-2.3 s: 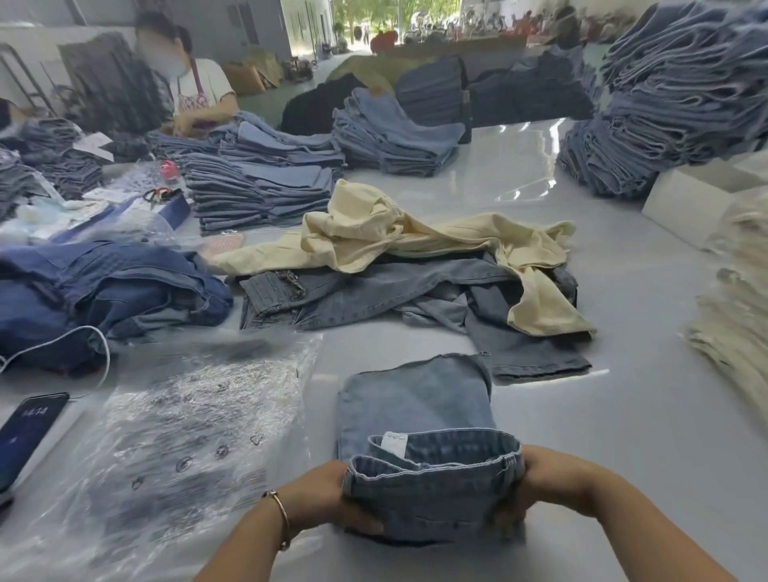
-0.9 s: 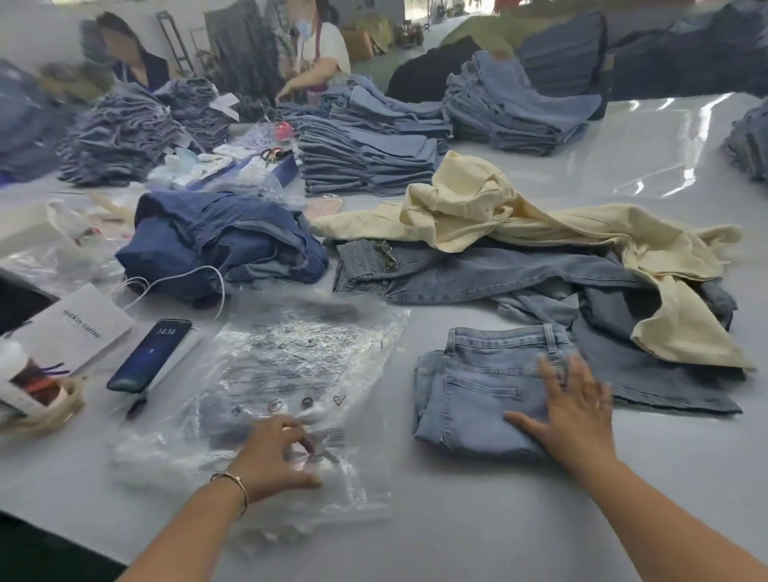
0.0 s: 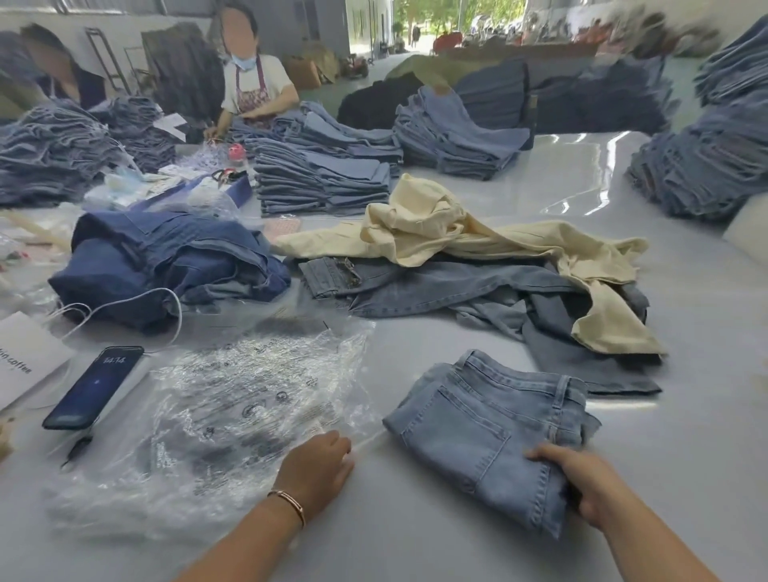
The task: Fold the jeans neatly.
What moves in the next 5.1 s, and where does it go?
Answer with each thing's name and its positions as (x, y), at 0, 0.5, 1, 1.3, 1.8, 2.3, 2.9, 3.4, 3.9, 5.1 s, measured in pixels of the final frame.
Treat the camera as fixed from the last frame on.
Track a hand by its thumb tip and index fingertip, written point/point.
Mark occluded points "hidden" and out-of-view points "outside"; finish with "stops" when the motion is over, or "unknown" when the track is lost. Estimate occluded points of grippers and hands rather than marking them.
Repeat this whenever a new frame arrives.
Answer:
folded light blue jeans: (494, 434) (533, 439) (566, 431) (566, 431) (566, 431) (566, 431) (566, 431) (566, 431) (566, 431) (546, 468)
clear plastic bag: (234, 414) (268, 414) (365, 385) (355, 391) (345, 403) (338, 410) (355, 412) (348, 415) (356, 409) (370, 405)
left hand: (354, 461)/(345, 453) (406, 381)/(407, 391) (479, 454)/(463, 425) (454, 459)/(440, 459) (423, 443)/(414, 456) (368, 402)/(378, 397) (421, 430)/(427, 399) (393, 428)/(405, 427) (328, 415)/(339, 419) (365, 401)/(375, 366)
right hand: (520, 461)/(524, 452) (583, 450)/(626, 432) (489, 417)/(492, 424) (467, 416)/(483, 429) (449, 427)/(466, 439) (483, 412)/(497, 428) (426, 446)/(437, 471) (439, 447)/(454, 465) (478, 445)/(496, 461) (542, 440)/(539, 432)

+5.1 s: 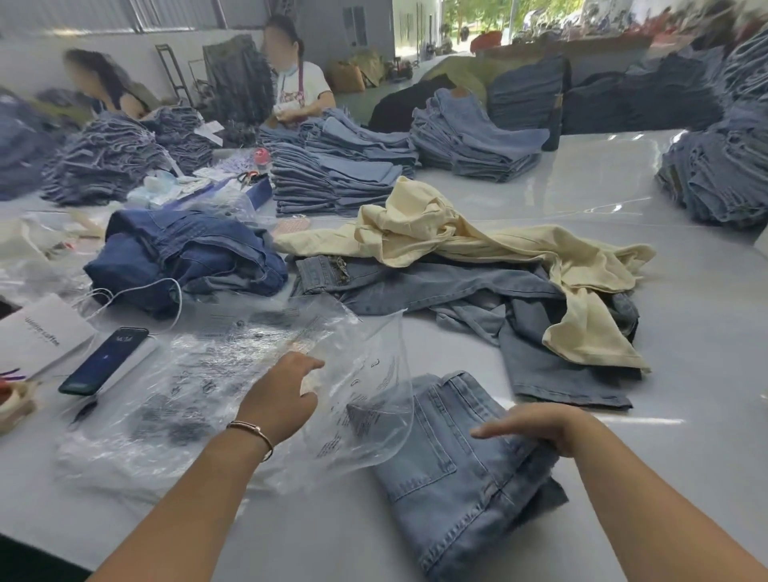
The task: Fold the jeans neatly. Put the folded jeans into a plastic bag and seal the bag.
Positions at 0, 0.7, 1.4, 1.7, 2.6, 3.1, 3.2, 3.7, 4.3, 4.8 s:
folded light blue jeans: (462, 468) (512, 388) (344, 489) (348, 462) hidden hidden hidden (392, 358) (355, 372) (355, 372)
clear plastic bag: (288, 390) (283, 405) (266, 402) (315, 377) (384, 382) (402, 375) (405, 376) (413, 376) (398, 400) (396, 401)
left hand: (307, 389)/(324, 358) (333, 415)/(355, 357) (304, 379)/(358, 334) (317, 413)/(387, 371) (424, 439)/(457, 408) (316, 406)/(345, 377) (316, 412)/(340, 376) (345, 476)/(331, 434) (323, 495)/(317, 500) (322, 486)/(307, 489)
right hand: (468, 442)/(483, 436) (575, 402)/(529, 346) (372, 498)/(346, 463) (374, 446)/(368, 416) unknown

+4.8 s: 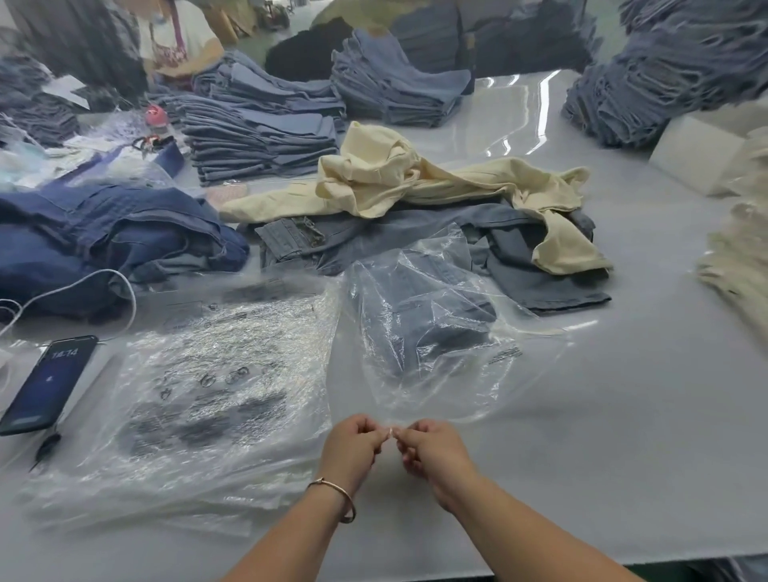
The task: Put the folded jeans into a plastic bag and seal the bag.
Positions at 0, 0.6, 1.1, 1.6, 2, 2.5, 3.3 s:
folded light blue jeans: (422, 310) (422, 310) (422, 310) (416, 306) (579, 232) outside outside
clear plastic bag: (438, 336) (411, 342) (416, 347) (411, 337) (544, 280) outside outside
left hand: (386, 433)/(378, 438) (307, 424)/(302, 429) (362, 320)/(314, 308) (397, 334)/(332, 309) (515, 278)/(513, 270) outside outside
right hand: (390, 430)/(400, 439) (533, 380)/(538, 383) (497, 310)/(528, 296) (442, 336)/(452, 335) (587, 282)/(593, 268) unknown

